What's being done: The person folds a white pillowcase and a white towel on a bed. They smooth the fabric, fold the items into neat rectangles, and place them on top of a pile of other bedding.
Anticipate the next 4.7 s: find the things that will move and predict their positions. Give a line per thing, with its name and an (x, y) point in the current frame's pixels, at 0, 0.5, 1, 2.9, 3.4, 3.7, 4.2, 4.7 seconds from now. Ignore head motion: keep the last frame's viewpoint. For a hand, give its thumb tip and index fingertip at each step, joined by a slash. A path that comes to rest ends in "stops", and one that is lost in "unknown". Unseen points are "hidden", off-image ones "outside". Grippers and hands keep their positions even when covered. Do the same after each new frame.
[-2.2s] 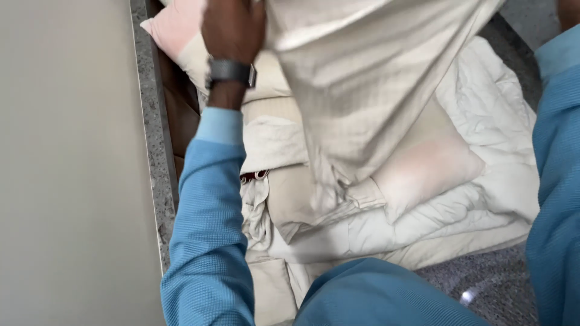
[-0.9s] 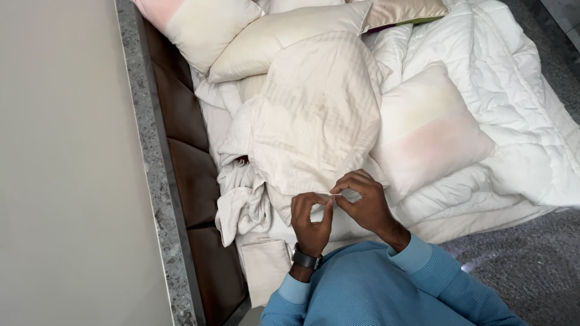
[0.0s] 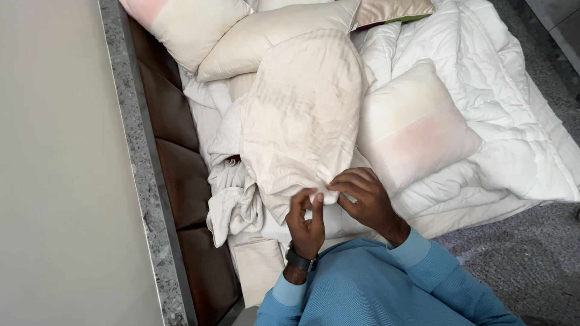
cream striped pillowcase: (304, 113) (310, 131) (311, 138) (370, 173) (394, 247) (371, 181) (354, 134) (364, 133)
left hand: (319, 197)/(313, 192) (320, 225)/(321, 223) (301, 228)/(296, 226) (197, 254)/(180, 243) (198, 273)/(196, 265) (209, 167)/(218, 174) (234, 177)/(238, 176) (277, 176)/(275, 166)
right hand: (339, 192)/(330, 187) (358, 183)/(339, 180) (356, 182)/(341, 178) (542, 134)/(535, 128) unknown

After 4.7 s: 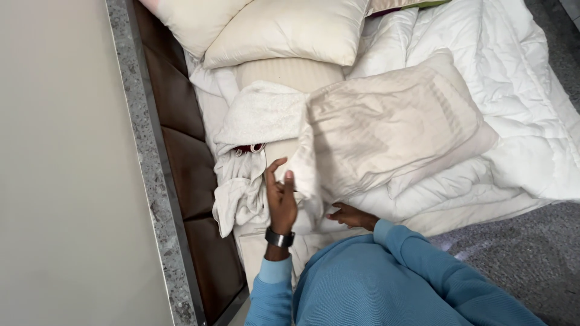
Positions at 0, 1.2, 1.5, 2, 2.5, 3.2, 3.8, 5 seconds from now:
cream striped pillowcase: (381, 131) (405, 175) (421, 182) (451, 219) (454, 181) (434, 141) (412, 150) (427, 143)
left hand: (288, 172)/(285, 162) (297, 185)/(290, 182) (294, 198)/(296, 196) (372, 252)/(364, 253) (389, 227)/(381, 242) (384, 96)/(366, 93) (372, 148)/(353, 150) (375, 169)/(366, 166)
right hand: (327, 217)/(333, 204) (546, 263)/(543, 254) (560, 283)/(547, 294) (558, 302)/outside (529, 243)/(518, 207) (499, 134)/(503, 121) (463, 141)/(470, 131) (493, 163)/(487, 165)

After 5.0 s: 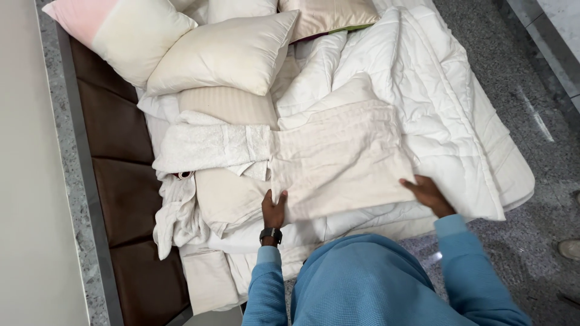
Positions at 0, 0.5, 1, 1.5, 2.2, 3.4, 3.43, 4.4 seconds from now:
cream striped pillowcase: (337, 163) (351, 164) (372, 164) (368, 171) (371, 168) (315, 179) (314, 179) (316, 172)
left hand: (286, 191)/(282, 188) (312, 205)/(305, 184) (330, 196)/(338, 190) (321, 177)/(319, 165) (334, 176)/(332, 172) (234, 175)/(236, 174) (232, 176)/(234, 175) (269, 206)/(262, 217)
right hand: (398, 181)/(401, 181) (397, 187)/(412, 172) (348, 192)/(349, 175) (364, 185)/(363, 177) (341, 193)/(334, 177) (364, 182)/(359, 174) (368, 180)/(363, 174) (372, 176)/(381, 168)

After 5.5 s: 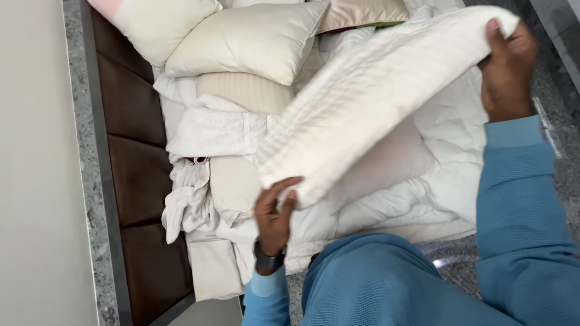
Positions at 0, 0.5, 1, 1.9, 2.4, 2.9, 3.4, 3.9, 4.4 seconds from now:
cream striped pillowcase: (372, 100) (348, 137) (350, 142) (350, 142) (352, 158) (374, 104) (363, 156) stops
left hand: (294, 191)/(296, 178) (372, 232)/(367, 209) (334, 143)/(324, 132) (309, 135)/(311, 138) (304, 159)/(306, 153) (286, 112)/(289, 104) (315, 190)/(308, 188) (317, 170)/(308, 171) (320, 147)/(320, 146)
right hand: (483, 31)/(476, 25) (366, 179)/(370, 174) (376, 208)/(372, 197) (389, 140)/(383, 147) (420, 144)/(409, 139) (462, 97)/(460, 91) (418, 180)/(425, 189) (414, 157)/(415, 162) (416, 146)/(414, 146)

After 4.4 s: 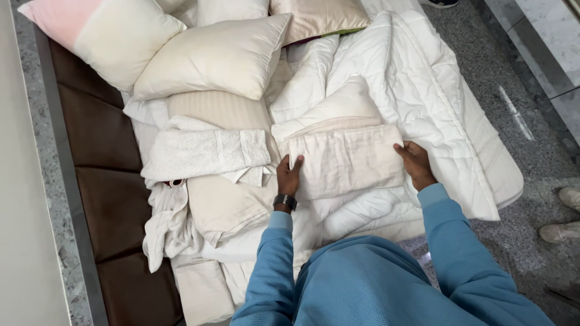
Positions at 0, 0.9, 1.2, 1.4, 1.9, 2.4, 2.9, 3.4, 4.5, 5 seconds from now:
cream striped pillowcase: (344, 160) (334, 151) (337, 147) (336, 151) (333, 146) (333, 147) (338, 146) (343, 151) (336, 171) (356, 172)
left hand: (301, 155)/(302, 154) (337, 161)/(329, 140) (337, 157)/(322, 134) (331, 155)/(307, 134) (323, 137)/(305, 122) (324, 141)/(309, 122) (321, 141)/(302, 123) (320, 155)/(300, 138) (331, 201)/(338, 183) (315, 170)/(322, 157)
right hand: (394, 144)/(393, 145) (338, 157)/(336, 142) (335, 156)/(338, 134) (343, 155)/(352, 131) (339, 135)/(347, 117) (336, 134)/(343, 114) (349, 127)/(370, 105) (376, 144)/(392, 132) (363, 188)/(352, 170) (386, 152)/(390, 148)

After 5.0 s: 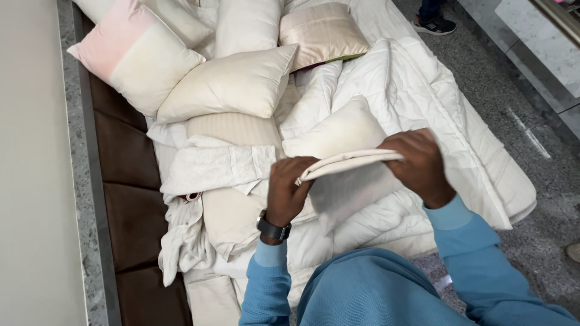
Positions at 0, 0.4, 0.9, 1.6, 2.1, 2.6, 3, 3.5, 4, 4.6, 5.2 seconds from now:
cream striped pillowcase: (352, 177) (345, 160) (344, 194) (344, 171) (342, 171) (343, 166) (341, 168) (337, 172) (335, 176) (283, 274) (227, 300)
left hand: (315, 176)/(320, 164) (315, 207)/(326, 200) (327, 244)/(330, 234) (320, 189)/(305, 184) (314, 180)/(308, 176) (347, 173)/(330, 155) (338, 163)/(316, 152) (333, 167)/(305, 159) (320, 180)/(301, 182) (266, 294)/(261, 294) outside
right hand: (379, 158)/(381, 154) (388, 193)/(383, 189) (385, 231)/(379, 225) (370, 173)/(383, 169) (360, 163)/(368, 153) (335, 171)/(332, 152) (342, 162)/(350, 142) (341, 163)/(351, 142) (344, 174)/(360, 150) (291, 258)/(277, 233) (226, 297)/(203, 276)

